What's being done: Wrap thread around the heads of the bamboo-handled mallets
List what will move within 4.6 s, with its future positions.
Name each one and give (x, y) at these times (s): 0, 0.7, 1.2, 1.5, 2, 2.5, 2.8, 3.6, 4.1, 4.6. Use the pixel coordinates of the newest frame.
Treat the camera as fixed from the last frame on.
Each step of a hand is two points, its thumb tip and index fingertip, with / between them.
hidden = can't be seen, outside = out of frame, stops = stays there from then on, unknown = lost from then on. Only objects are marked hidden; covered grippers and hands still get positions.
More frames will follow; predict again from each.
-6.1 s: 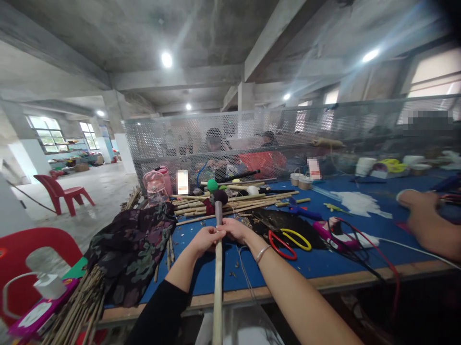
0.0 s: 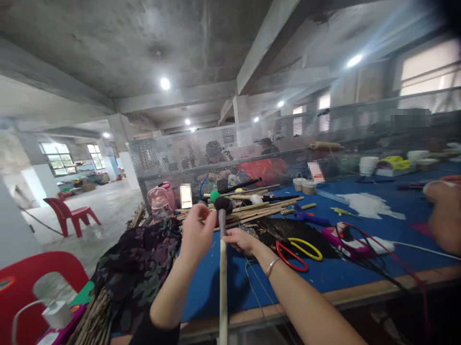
left hand: (220, 221)/(215, 223) (229, 246)/(227, 252) (227, 244)/(225, 248) (232, 247)/(224, 252) (229, 248)/(222, 252) (228, 247)/(225, 252) (227, 246)/(222, 251) (228, 250)/(222, 255) (227, 247)/(222, 253) (226, 247)/(223, 252)

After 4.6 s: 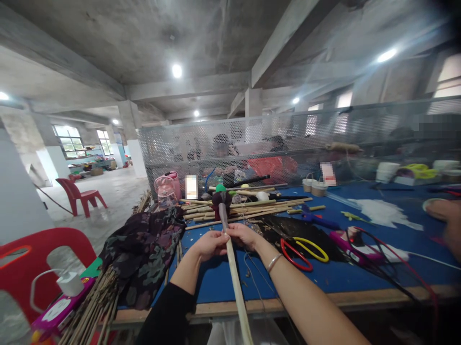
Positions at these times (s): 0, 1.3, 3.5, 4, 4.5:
bamboo-handled mallet with dark head: (230, 251) (231, 251) (203, 250) stops
length of thin grey thread: (249, 268) (249, 268) hidden (251, 261) (255, 239)
left hand: (231, 237)/(227, 242) (233, 238)/(229, 242) (202, 219)/(206, 228) stops

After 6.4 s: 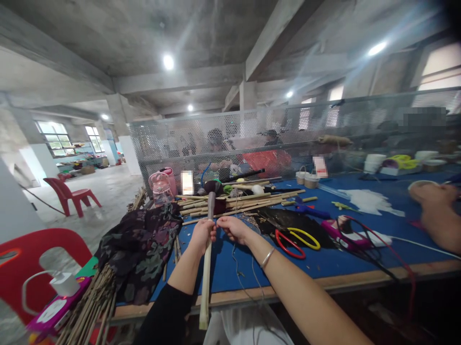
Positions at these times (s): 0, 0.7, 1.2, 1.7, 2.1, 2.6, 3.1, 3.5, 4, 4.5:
bamboo-handled mallet with dark head: (209, 242) (211, 243) (212, 238) (220, 237) (225, 237) (227, 239) stops
left hand: (216, 224)/(213, 225) (217, 216)/(215, 224) (208, 210)/(213, 219) (225, 213)/(221, 217) (228, 218)/(225, 227) (230, 224)/(230, 229) (228, 233)/(228, 235) (228, 231)/(223, 234) unknown
right hand: (216, 223)/(220, 226) (214, 212)/(214, 216) (213, 216)/(217, 221) (222, 214)/(224, 215) (222, 217)/(226, 220) (224, 220)/(223, 222) (221, 224)/(224, 227) stops

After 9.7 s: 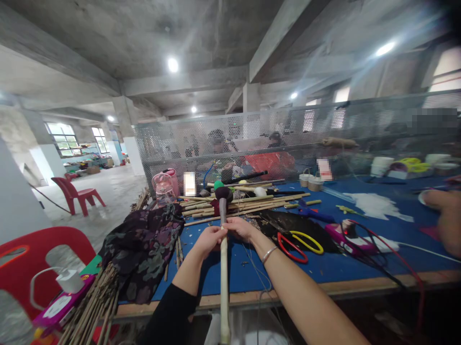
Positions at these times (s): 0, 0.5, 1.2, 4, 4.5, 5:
bamboo-handled mallet with dark head: (224, 244) (226, 241) (226, 244) (206, 245) stops
length of thin grey thread: (252, 265) (252, 264) (252, 266) hidden (234, 273) (234, 273)
left hand: (230, 229)/(225, 237) (229, 227)/(228, 233) (228, 227)/(229, 233) (212, 214)/(210, 225) (212, 216)/(211, 226) (216, 218)/(216, 228)

